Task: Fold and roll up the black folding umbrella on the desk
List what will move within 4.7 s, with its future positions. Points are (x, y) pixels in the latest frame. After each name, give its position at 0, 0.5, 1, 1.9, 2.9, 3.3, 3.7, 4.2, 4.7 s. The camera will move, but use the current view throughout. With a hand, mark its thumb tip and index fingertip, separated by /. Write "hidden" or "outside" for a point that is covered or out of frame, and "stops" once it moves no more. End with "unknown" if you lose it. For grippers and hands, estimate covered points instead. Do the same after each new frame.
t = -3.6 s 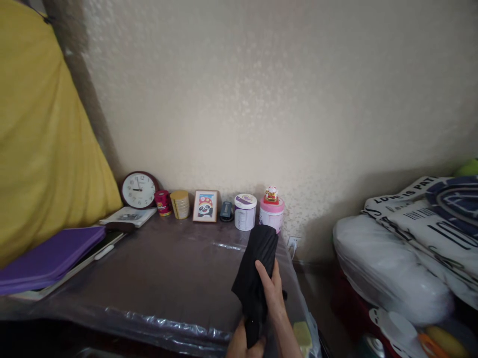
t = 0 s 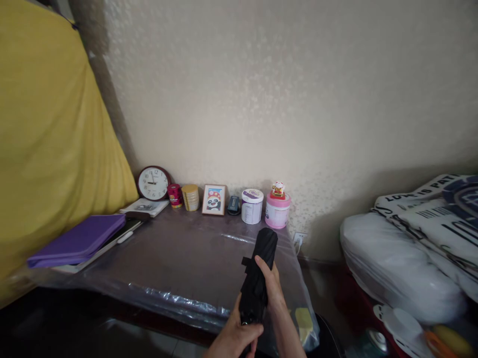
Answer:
black folding umbrella: (258, 274) (250, 275) (247, 273) (247, 276) (246, 274) (245, 272) (248, 272) (241, 271) (241, 267)
left hand: (261, 324)/(254, 291) (243, 314)/(242, 281) (231, 310)/(233, 277) (229, 314)/(231, 278) (228, 312)/(235, 275) (229, 312)/(235, 276) (231, 310)/(232, 275) (219, 289)/(213, 269) (215, 296)/(218, 264)
right hand: (259, 256)/(260, 251) (253, 262)/(251, 255) (251, 269)/(249, 273) (249, 265)/(245, 267) (244, 263)/(238, 259) (245, 261)/(241, 259) (270, 266)/(266, 263) (273, 270)/(271, 266) (271, 270)/(267, 268)

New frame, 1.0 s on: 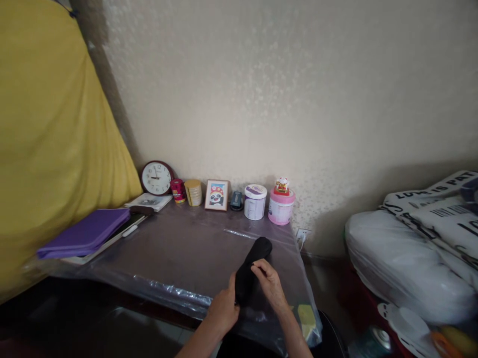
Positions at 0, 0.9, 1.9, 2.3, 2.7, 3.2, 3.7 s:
left hand: (233, 306)/(235, 273) (231, 309)/(233, 274) (230, 307)/(237, 272) (231, 308)/(237, 272) (232, 306)/(234, 271) (221, 285)/(215, 265) (217, 292)/(220, 260)
right hand: (254, 267)/(251, 270) (251, 262)/(247, 264) (246, 259)/(240, 255) (247, 258)/(243, 255) (272, 263)/(268, 260) (276, 267)/(273, 263) (273, 268)/(270, 265)

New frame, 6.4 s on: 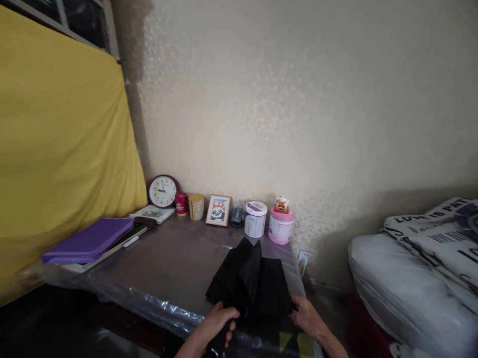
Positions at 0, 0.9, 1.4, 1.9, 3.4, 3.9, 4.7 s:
black folding umbrella: (249, 283) (256, 292) (253, 296) (253, 294) (256, 300) (255, 294) (256, 294)
left hand: (240, 308)/(234, 312) (237, 330)/(234, 299) (234, 333)/(232, 300) (234, 334)/(231, 300) (233, 338)/(236, 296) (236, 339)/(234, 297) (240, 333)/(232, 296)
right hand: (287, 311)/(283, 312) (302, 286)/(295, 281) (248, 266)/(237, 261) (245, 255)/(242, 257) (257, 256)/(255, 256) (267, 262)/(266, 256) (281, 304)/(284, 298)

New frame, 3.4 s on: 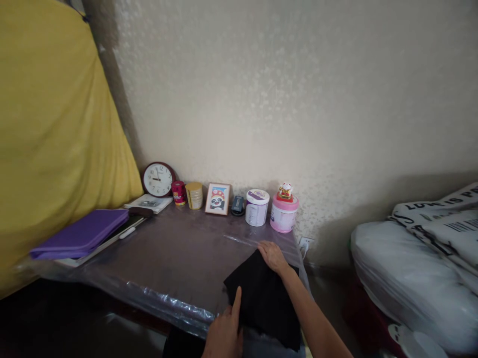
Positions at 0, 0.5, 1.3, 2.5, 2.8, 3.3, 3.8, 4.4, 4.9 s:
black folding umbrella: (259, 291) (258, 287) (259, 285) (253, 283) (254, 282) (255, 279) (254, 284) stops
left hand: (236, 330)/(238, 288) (239, 330)/(236, 289) (242, 325)/(233, 288) (241, 326)/(238, 293) (241, 330)/(246, 294) (238, 327)/(238, 293) (240, 325)/(233, 291) (241, 323)/(233, 291) (242, 322)/(233, 291)
right hand: (260, 246)/(257, 246) (270, 254)/(269, 247) (285, 296)/(287, 289) (239, 270)/(245, 257) (236, 271)/(237, 261) (242, 290)/(234, 287) (250, 249)/(247, 247) (279, 276)/(278, 268) (287, 291)/(289, 285)

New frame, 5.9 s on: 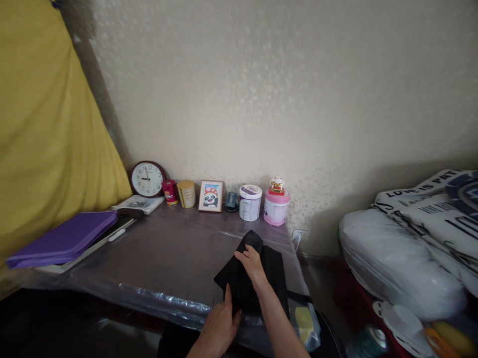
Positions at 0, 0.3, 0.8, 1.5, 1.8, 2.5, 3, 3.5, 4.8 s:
left hand: (236, 310)/(228, 285) (235, 309)/(228, 283) (235, 313)/(238, 279) (235, 312)/(231, 279) (235, 311)/(230, 280) stops
right hand: (236, 252)/(239, 244) (235, 253)/(240, 244) (237, 252)/(234, 250) (243, 252)/(238, 249) (248, 241)/(245, 237) (267, 254)/(262, 248) (281, 271)/(280, 269) (274, 257)/(270, 258) (242, 239)/(243, 235)

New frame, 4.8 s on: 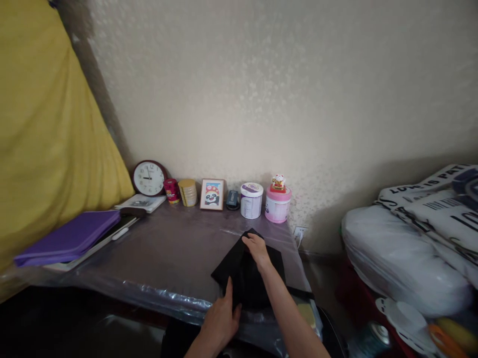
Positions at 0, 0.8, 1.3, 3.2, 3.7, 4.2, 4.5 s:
black folding umbrella: (246, 271) (245, 273) (247, 268) (267, 275) (256, 270) stops
left hand: (237, 303)/(229, 279) (234, 311)/(238, 277) (235, 310)/(233, 280) (241, 305)/(243, 305) (241, 301)/(237, 291) (243, 301)/(226, 276) (244, 305)/(236, 274)
right hand: (243, 237)/(244, 233) (236, 243)/(242, 235) (238, 275)/(231, 269) unknown

